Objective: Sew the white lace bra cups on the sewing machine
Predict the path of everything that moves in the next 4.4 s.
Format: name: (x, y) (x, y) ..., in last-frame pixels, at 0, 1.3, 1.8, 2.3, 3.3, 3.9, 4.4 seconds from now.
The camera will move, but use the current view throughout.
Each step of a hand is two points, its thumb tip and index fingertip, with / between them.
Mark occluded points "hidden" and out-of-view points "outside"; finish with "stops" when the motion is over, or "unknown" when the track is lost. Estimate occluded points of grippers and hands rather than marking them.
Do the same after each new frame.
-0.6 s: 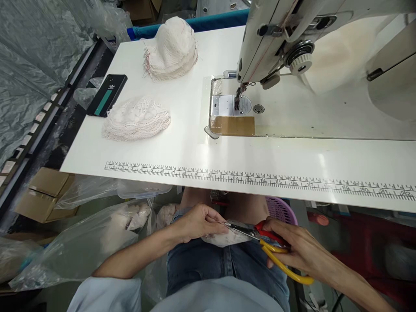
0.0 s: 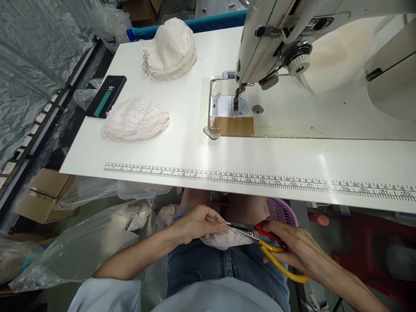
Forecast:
red and yellow handled scissors: (266, 244) (286, 245) (331, 212) (405, 158) stops
white lace bra cup: (226, 237) (230, 238) (230, 242) stops
left hand: (234, 231)/(229, 231) (235, 235)/(233, 232) (236, 241)/(233, 236) (236, 240)/(231, 236) (234, 235)/(226, 233) (237, 244)/(228, 237) (242, 245)/(235, 235)
right hand: (261, 249)/(261, 238) (281, 253)/(280, 235) unknown

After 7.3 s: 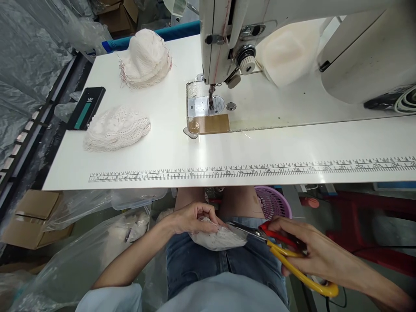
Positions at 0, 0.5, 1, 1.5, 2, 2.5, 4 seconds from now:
red and yellow handled scissors: (276, 244) (304, 198) (339, 138) stops
white lace bra cup: (218, 236) (215, 237) (205, 229) (202, 231) (200, 232) (201, 229) (199, 228)
left hand: (219, 231)/(215, 228) (217, 231)/(213, 226) (212, 228)/(213, 223) (205, 234)/(206, 225) (208, 231)/(209, 230) (206, 236)/(209, 229) (201, 231)/(208, 228)

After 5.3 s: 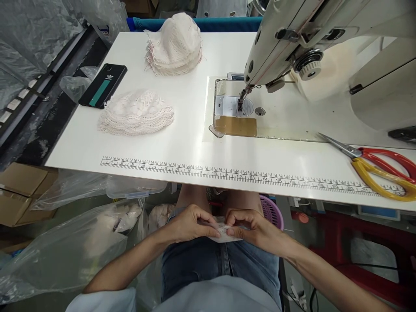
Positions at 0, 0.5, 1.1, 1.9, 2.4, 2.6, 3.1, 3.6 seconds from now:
white lace bra cup: (224, 232) (220, 232) (187, 206) (174, 40) (163, 30) stops
white lace fabric piece: (136, 111) (136, 111) (136, 111) (136, 111) (136, 111) (137, 110) (128, 102) (126, 103)
left hand: (222, 236)/(220, 236) (222, 235)/(222, 232) (178, 237)/(188, 219) (156, 45)/(150, 13) (154, 102)/(159, 106) (149, 93)/(151, 95) (107, 61)/(114, 70) (107, 71)/(109, 72)
right hand: (225, 231)/(230, 237) (222, 231)/(225, 235) (182, 179)/(197, 189) outside (169, 90)/(163, 93) (172, 100)/(165, 100) (156, 101)/(160, 111) (149, 101)/(156, 111)

